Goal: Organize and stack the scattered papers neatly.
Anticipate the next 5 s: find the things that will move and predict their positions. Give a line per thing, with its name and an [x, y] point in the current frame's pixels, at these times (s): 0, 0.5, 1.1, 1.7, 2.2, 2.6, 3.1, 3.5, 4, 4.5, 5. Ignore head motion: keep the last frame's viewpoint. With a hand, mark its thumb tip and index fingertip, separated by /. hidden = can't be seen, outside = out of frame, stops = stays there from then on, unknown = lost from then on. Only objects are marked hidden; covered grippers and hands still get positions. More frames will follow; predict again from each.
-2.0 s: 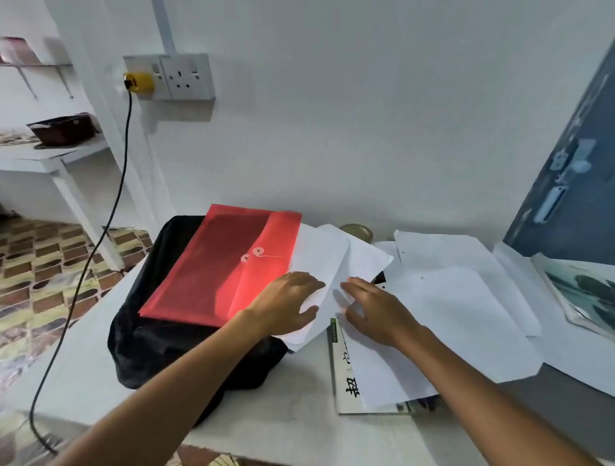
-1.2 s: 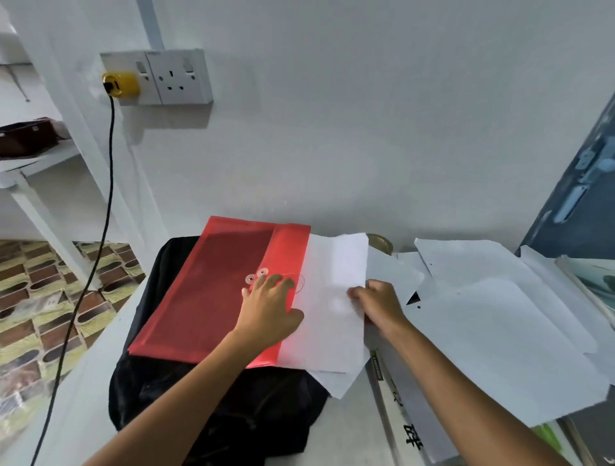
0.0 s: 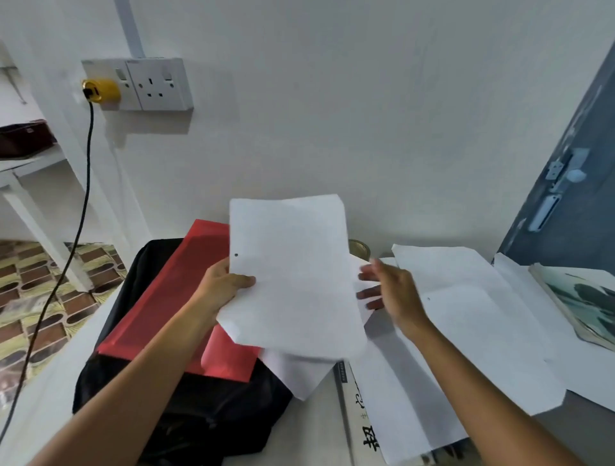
white paper sheet: [290, 277] [268, 274] [268, 280] [299, 339] hidden hidden hidden hidden hidden hidden hidden
white paper sheet: [303, 370] [341, 297] [354, 280] [327, 225] [316, 311] [304, 292] [347, 297] [350, 313] [326, 291] [330, 300] [295, 250]
white paper sheet: [466, 351] [466, 351] [466, 351] [466, 351] [466, 351] [466, 351] [466, 351] [454, 371] [498, 301] [453, 325] [351, 334]
left hand: [254, 286]/[257, 268] [233, 287]/[235, 270] [232, 288]/[209, 256] [280, 285]/[281, 270] [291, 267]/[282, 248] [282, 256]/[282, 237] [318, 290]/[324, 266] [322, 305]/[325, 282] [296, 291]/[307, 267] [307, 290]/[314, 261] [305, 294]/[302, 239]
right hand: [371, 260]/[360, 270] [354, 291]/[366, 293] [382, 261]/[382, 259] [399, 208]/[386, 202] [362, 261]/[357, 261] [342, 275]/[337, 273] [409, 274]/[417, 264] [483, 312]/[490, 282] [500, 203]/[502, 214] [409, 208]/[421, 207] [347, 229]/[346, 202]

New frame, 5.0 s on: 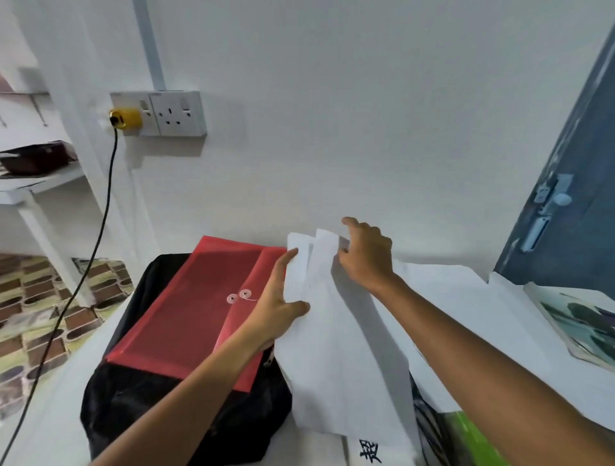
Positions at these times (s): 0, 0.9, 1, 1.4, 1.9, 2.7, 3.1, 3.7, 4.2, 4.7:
white paper sheet: [348, 341] [552, 323] [562, 321] [567, 346] [434, 311] [449, 318] hidden hidden hidden hidden
white paper sheet: [452, 303] [452, 303] [452, 303] [452, 303] [453, 330] [424, 240] [363, 319] [364, 317] [346, 318] [350, 344]
white paper sheet: hidden hidden hidden [522, 367] [522, 367] [522, 367] [522, 367] [519, 326] [516, 260] [496, 261]
left hand: [307, 307]/[305, 254] [338, 277]/[354, 245] [341, 277]/[356, 245] [376, 317]/[365, 288] [351, 308]/[355, 289] [355, 305]/[353, 283] [361, 304]/[351, 273] [362, 303]/[357, 282] [348, 308]/[340, 286] [352, 308]/[354, 293]
right hand: [346, 246]/[346, 221] [423, 285]/[407, 294] [428, 286]/[412, 290] [435, 278]/[424, 275] [486, 308]/[507, 296] [490, 222]/[491, 218] [419, 293]/[424, 287] [463, 289]/[463, 290] [506, 250]/[508, 242] [479, 250]/[483, 246]

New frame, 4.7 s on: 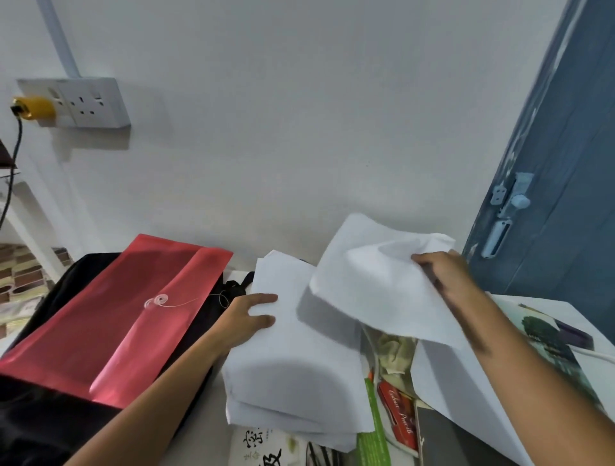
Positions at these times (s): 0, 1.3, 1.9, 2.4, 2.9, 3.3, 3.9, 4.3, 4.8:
white paper sheet: [386, 279] [363, 349] hidden hidden hidden hidden hidden hidden hidden
white paper sheet: [461, 389] [478, 382] [355, 382] [311, 312] [311, 274] [299, 317] outside outside outside
left hand: [272, 318]/[278, 302] [314, 334]/[326, 313] [321, 315]/[326, 298] [301, 280]/[305, 265] [272, 276]/[268, 238] [262, 294]/[262, 281] [226, 464]/[231, 430] outside outside
right hand: [410, 258]/[414, 254] [436, 303]/[439, 308] [327, 317]/[317, 319] [373, 286]/[376, 282] [364, 269]/[362, 252] [360, 311]/[364, 289] [372, 458]/[378, 439] outside outside

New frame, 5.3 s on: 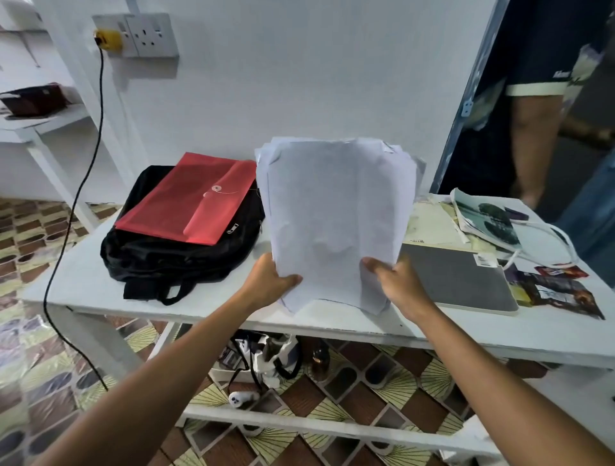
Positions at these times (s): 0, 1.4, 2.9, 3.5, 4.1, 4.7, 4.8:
white paper sheet: [336, 226] [337, 226] [328, 243] [338, 208] [342, 219] [342, 227] [340, 225]
left hand: [300, 278]/[297, 259] [298, 178]/[267, 122] [298, 222]/[294, 203] [302, 225]/[299, 217] [304, 236]/[308, 231] [307, 267]/[307, 265] [305, 265]/[307, 262]
right hand: [362, 255]/[361, 252] [389, 170]/[400, 135] [365, 206]/[366, 201] [387, 163]/[389, 172] [376, 209]/[377, 210] [374, 238]/[376, 235] [372, 235]/[373, 235]

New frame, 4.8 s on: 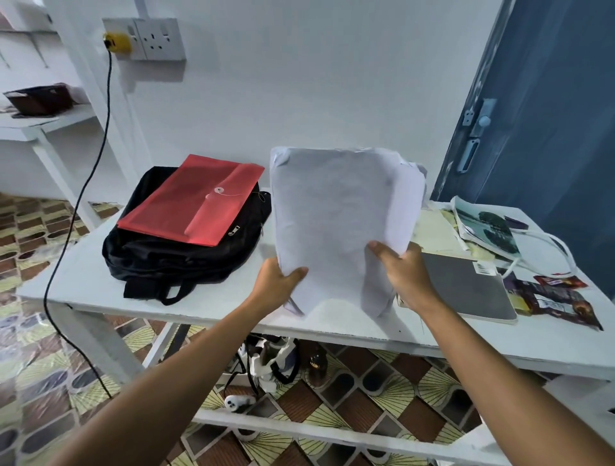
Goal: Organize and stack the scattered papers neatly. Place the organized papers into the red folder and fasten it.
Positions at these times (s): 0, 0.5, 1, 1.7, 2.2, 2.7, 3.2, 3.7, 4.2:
red plastic string-tie folder: [195, 200] [195, 200] [180, 206] [196, 200] [194, 197] [193, 191] [192, 192] [208, 191] [211, 186]
white paper sheet: [340, 229] [281, 207] [241, 137] [301, 190] [305, 189] [272, 189] [257, 190] [251, 190] [239, 188]
left hand: [304, 268]/[306, 265] [247, 226]/[242, 197] [191, 200]/[199, 202] [226, 222]/[226, 216] [246, 232]/[219, 196] [246, 235]/[226, 195] [214, 222]/[222, 196] [226, 215]/[234, 186] [228, 202]/[234, 176]
right hand: [371, 239]/[372, 240] [309, 219]/[308, 209] [265, 158]/[263, 149] [327, 177]/[320, 176] [327, 175]/[321, 175] [300, 188]/[297, 186] [279, 194]/[275, 186] [254, 200]/[251, 193] [233, 192]/[227, 190]

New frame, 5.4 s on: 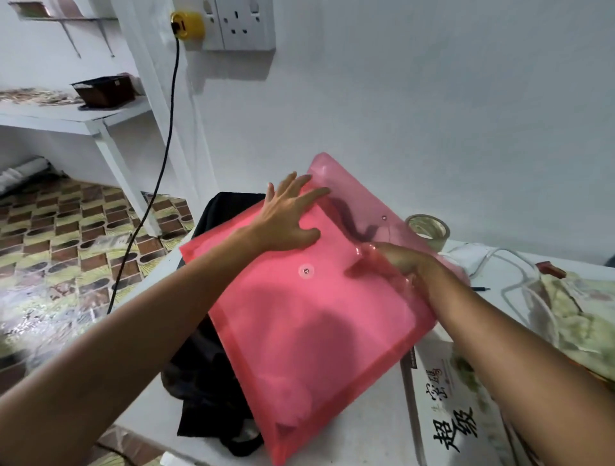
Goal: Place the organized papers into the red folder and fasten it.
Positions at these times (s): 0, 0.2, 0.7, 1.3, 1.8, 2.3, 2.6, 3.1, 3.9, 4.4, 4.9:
red plastic string-tie folder: [312, 307] [310, 320] [310, 306] [314, 302] [313, 326] [322, 343] [323, 351] [316, 330] [317, 305] [339, 325] [343, 334]
white paper sheet: [317, 317] [315, 330] [312, 316] [314, 307] [313, 328] [322, 347] [323, 355] [316, 335] [317, 311] [343, 334] [348, 343]
left hand: [318, 233]/[327, 188] [320, 232]/[337, 174] [300, 197]/[277, 170] [277, 196]/[274, 199] [276, 218]/[273, 224] [324, 271]/[334, 265] [329, 281]/[338, 268] [318, 264]/[321, 252] [299, 235]/[298, 232] [292, 281]/[307, 268] [305, 278]/[313, 275]
right hand: [349, 274]/[337, 265] [341, 284]/[331, 282] [348, 274]/[335, 267] [371, 192]/[359, 194] [343, 252]/[330, 248] [349, 281]/[335, 279] [344, 309]/[342, 295] [341, 276]/[344, 282] [344, 253]/[330, 254] [351, 257]/[335, 261] [355, 272]/[338, 276]

